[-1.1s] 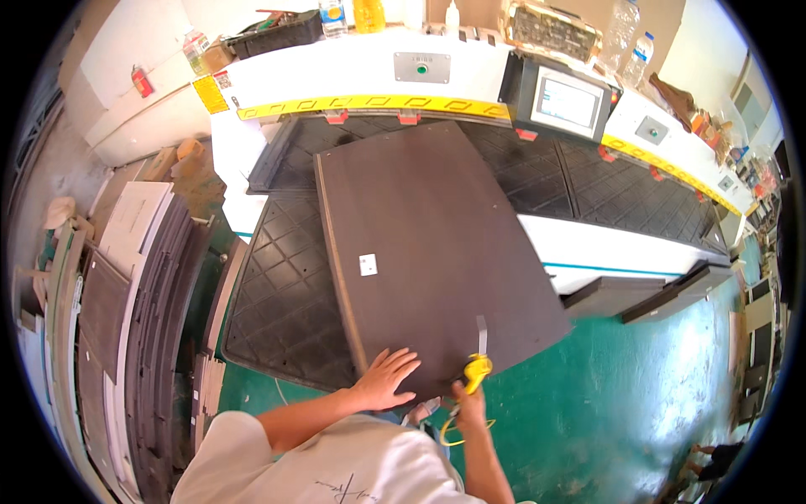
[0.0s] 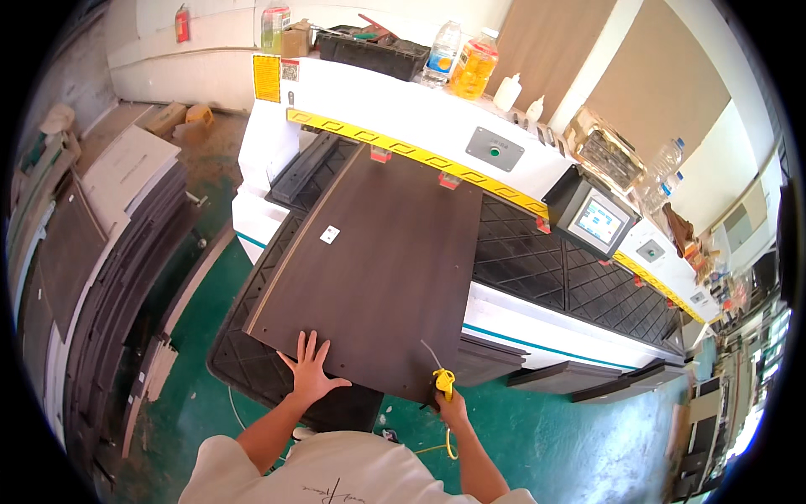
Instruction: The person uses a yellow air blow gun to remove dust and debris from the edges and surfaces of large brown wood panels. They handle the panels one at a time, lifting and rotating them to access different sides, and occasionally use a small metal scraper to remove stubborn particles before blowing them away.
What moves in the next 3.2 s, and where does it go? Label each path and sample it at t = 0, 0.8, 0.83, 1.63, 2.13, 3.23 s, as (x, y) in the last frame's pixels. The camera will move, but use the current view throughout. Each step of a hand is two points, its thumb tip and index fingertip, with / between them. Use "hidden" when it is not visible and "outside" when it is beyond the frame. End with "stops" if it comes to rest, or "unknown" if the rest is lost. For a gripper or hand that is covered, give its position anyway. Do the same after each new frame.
large brown wood panel: (378, 271) (383, 261) (383, 260) (393, 263) (438, 292) (480, 336)
yellow air blow gun: (443, 382) (518, 229) (518, 222) (449, 332) (467, 440) (571, 471)
left hand: (350, 386)/(326, 345) (370, 391)/(351, 356) (370, 392)/(352, 356) (368, 392)/(352, 359) (363, 388)/(342, 351) (352, 452)/(350, 445)
right hand: (436, 392)/(438, 392) (501, 247)/(506, 238) (500, 238)/(507, 229) (441, 350)/(441, 343) (460, 457)/(457, 450) (558, 483)/(559, 469)

